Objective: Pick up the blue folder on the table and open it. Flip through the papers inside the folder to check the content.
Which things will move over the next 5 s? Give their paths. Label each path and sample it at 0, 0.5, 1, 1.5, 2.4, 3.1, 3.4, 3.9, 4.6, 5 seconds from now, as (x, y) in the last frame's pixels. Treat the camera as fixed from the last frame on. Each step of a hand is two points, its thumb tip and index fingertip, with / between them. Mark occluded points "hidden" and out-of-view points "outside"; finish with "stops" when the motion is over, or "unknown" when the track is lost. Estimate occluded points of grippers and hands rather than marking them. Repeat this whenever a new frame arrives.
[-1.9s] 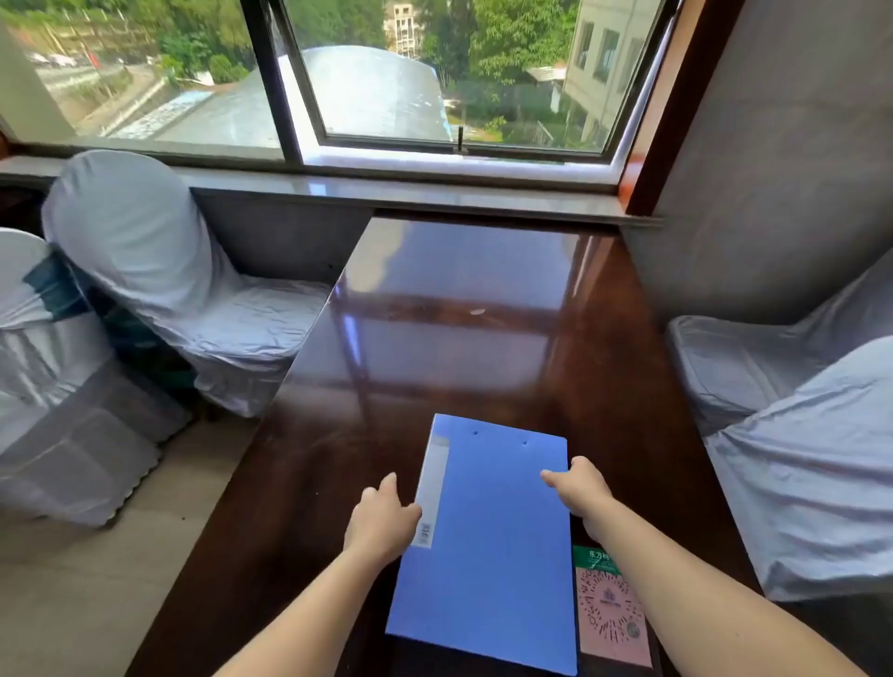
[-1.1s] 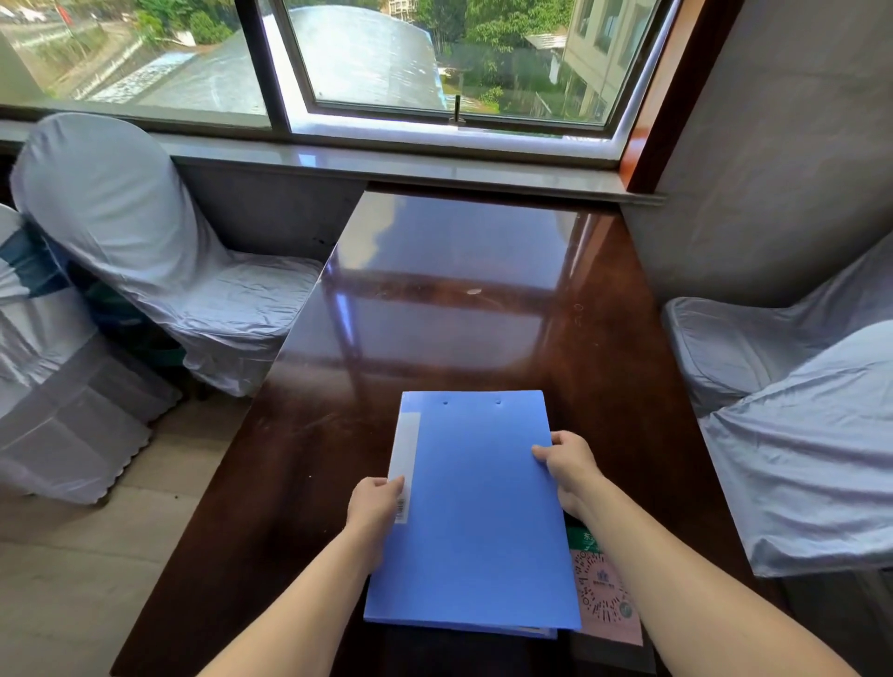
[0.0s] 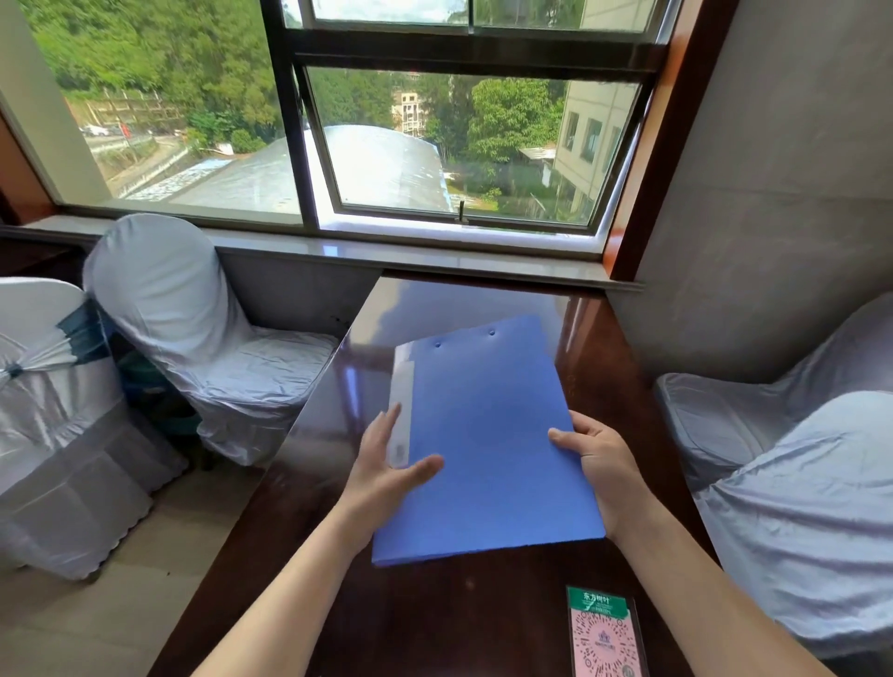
blue folder: (481, 447) (504, 418) (473, 420) (406, 399) (394, 415) (408, 458) (417, 459) (435, 460) (415, 465) (415, 466)
orange-bordered menu sheet: hidden hidden (488, 428) (517, 385) (507, 402) (442, 432) (443, 446) (408, 442) (388, 445) (382, 450)
orange-bordered menu sheet: hidden hidden hidden hidden hidden (563, 456) (564, 453) (566, 447) (528, 431) (519, 427)
sheet with drink pictures and blank back: hidden hidden hidden hidden hidden hidden hidden hidden (602, 430) (569, 405)
left hand: (444, 479)/(412, 412) (457, 521)/(419, 425) (384, 439)/(390, 429) (390, 481)/(407, 471) (422, 511)/(432, 510) (436, 570)/(438, 518) unknown
right hand: (552, 434)/(535, 416) (582, 400)/(556, 388) (539, 434)/(536, 412) (573, 410)/(571, 379) (546, 520)/(565, 456) (453, 546)/(470, 457) (391, 596)/(374, 518) (582, 543)/(600, 489) (541, 557)/(593, 464) (516, 544)/(575, 464)

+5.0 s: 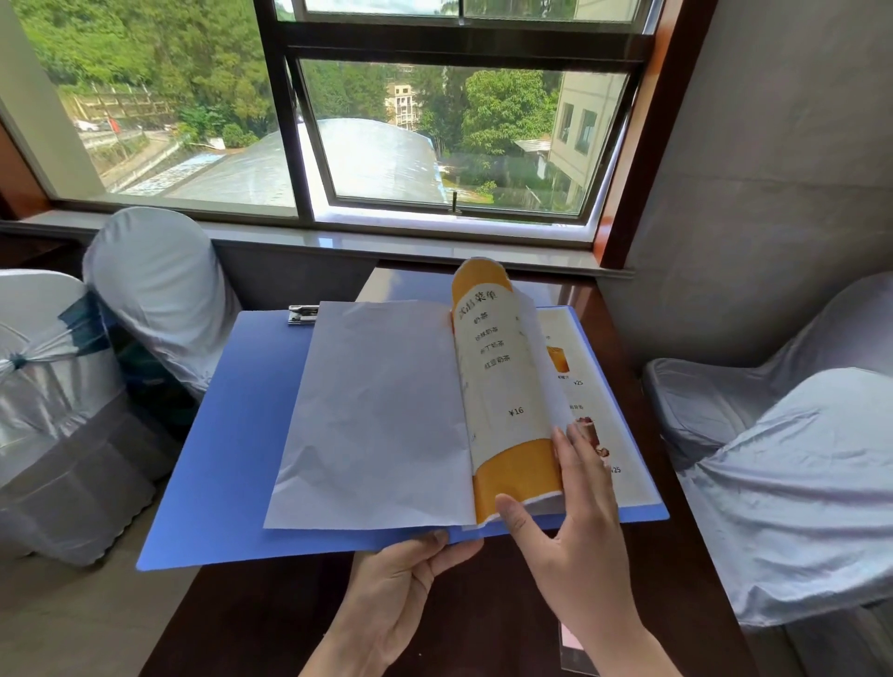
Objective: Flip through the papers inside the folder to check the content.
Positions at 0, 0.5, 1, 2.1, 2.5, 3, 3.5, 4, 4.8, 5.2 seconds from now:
blue folder: (407, 430) (420, 432) (426, 444) (416, 413) (420, 418) (428, 421) (433, 429) (439, 426) (442, 438) (419, 432)
orange-bordered menu sheet: (377, 416) (382, 420) (337, 445) hidden hidden hidden hidden hidden hidden hidden
orange-bordered menu sheet: (502, 391) (493, 396) (409, 408) (399, 398) (395, 405) (400, 407) (390, 418) (382, 418) hidden hidden
sheet with drink pictures and blank back: (547, 370) (588, 405) (566, 432) (537, 398) (525, 397) (528, 380) (512, 388) (507, 382) (401, 421) (382, 418)
left hand: (448, 536)/(430, 478) (458, 543)/(439, 483) (452, 538)/(449, 489) (460, 512)/(449, 460) (458, 515)/(444, 459) (463, 527)/(447, 464) (455, 539)/(443, 477) (456, 543)/(443, 480) (466, 550)/(438, 474) (441, 537)/(423, 472)
right hand: (498, 493)/(554, 425) (506, 485)/(501, 450) (406, 481)/(437, 403) (538, 469)/(576, 413) (506, 469)/(520, 447) (478, 474)/(512, 397) (483, 508)/(516, 409) (481, 483)/(559, 358) (445, 478)/(452, 418) (561, 482)/(587, 432)

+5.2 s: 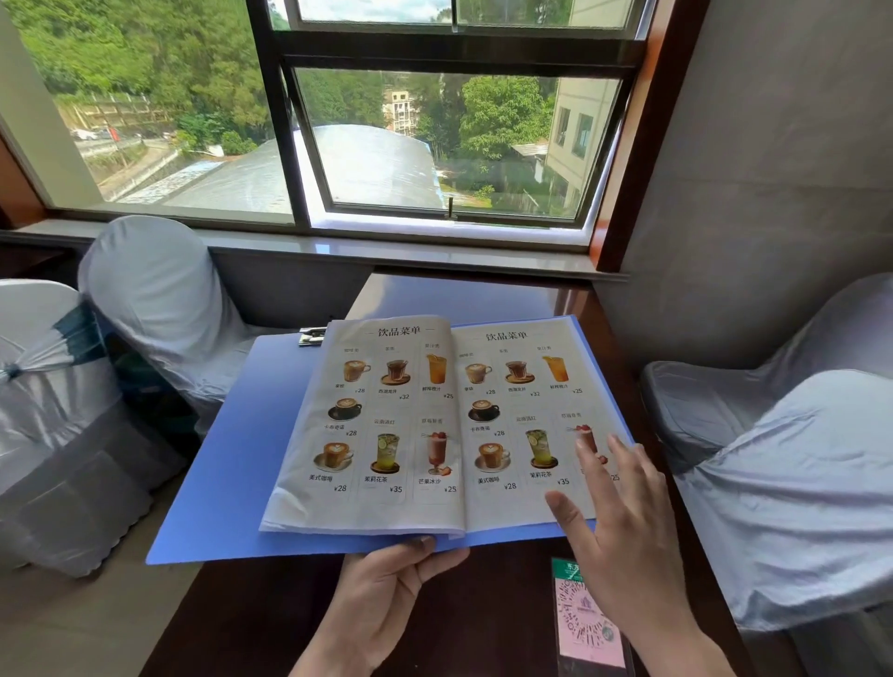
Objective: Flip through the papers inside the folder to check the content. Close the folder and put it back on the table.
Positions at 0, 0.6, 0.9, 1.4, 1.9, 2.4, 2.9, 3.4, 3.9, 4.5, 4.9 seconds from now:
blue folder: (412, 440) (401, 438) (392, 452) (388, 458) (402, 462) (414, 465) (443, 477) (475, 492) (466, 513) (445, 513) (441, 514)
sheet with drink pictures and blank back: (374, 426) (361, 425) (351, 435) (348, 437) (361, 443) (373, 447) (402, 453) hidden hidden hidden hidden
left hand: (434, 546)/(415, 480) (410, 550)/(400, 488) (387, 555)/(375, 487) (372, 560)/(371, 500) (369, 574)/(365, 503) (358, 562)/(360, 484) (357, 525)/(377, 507) (384, 567)/(381, 526) (392, 592)/(384, 538) (389, 589)/(378, 557) (396, 575)/(388, 543)
right hand: (553, 490)/(580, 438) (585, 443)/(599, 422) (584, 422)/(565, 438) (573, 432)/(561, 433) (566, 432)/(554, 433) (562, 440)/(551, 440) (555, 444)/(544, 444) (553, 442)/(537, 445) (530, 495)/(520, 481) (498, 503)/(493, 497) (499, 500)/(496, 492)

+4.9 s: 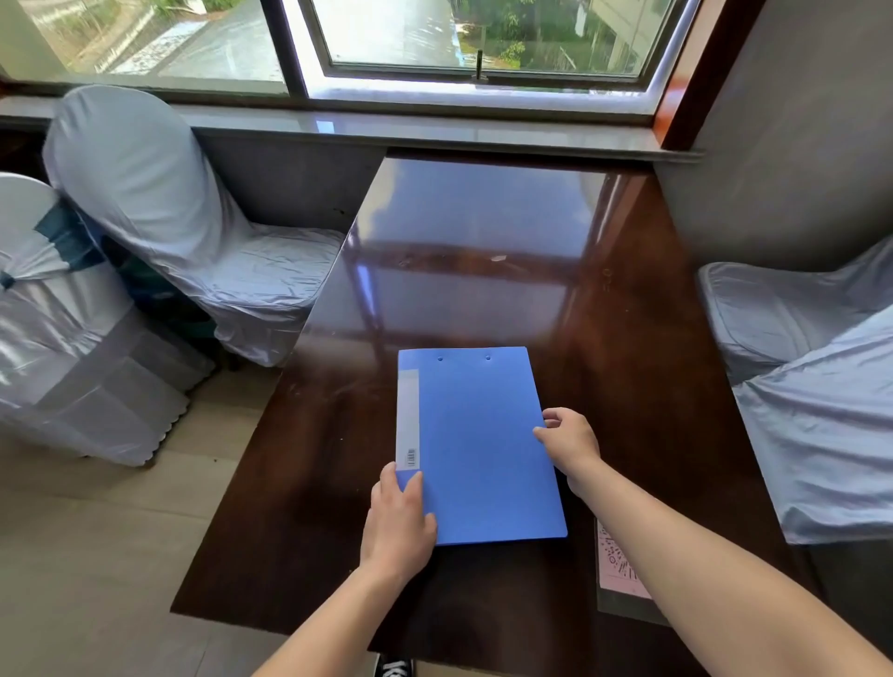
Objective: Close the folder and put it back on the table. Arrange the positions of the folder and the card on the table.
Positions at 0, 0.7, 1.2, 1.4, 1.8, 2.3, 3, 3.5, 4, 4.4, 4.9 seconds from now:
blue folder: (474, 444) (475, 444) (474, 443) (477, 449) (495, 466) (505, 472) (514, 476) stops
pink and green QR code card: (621, 569) (635, 555) stops
left hand: (427, 508)/(417, 474) (469, 475)/(462, 435) (480, 496)/(478, 444) (480, 502)/(481, 451) (495, 524)/(500, 470) (498, 528)/(514, 477) (506, 534)/(527, 486) stops
right hand: (538, 430)/(535, 420) (632, 518)/(636, 494) (625, 553)/(631, 521) stops

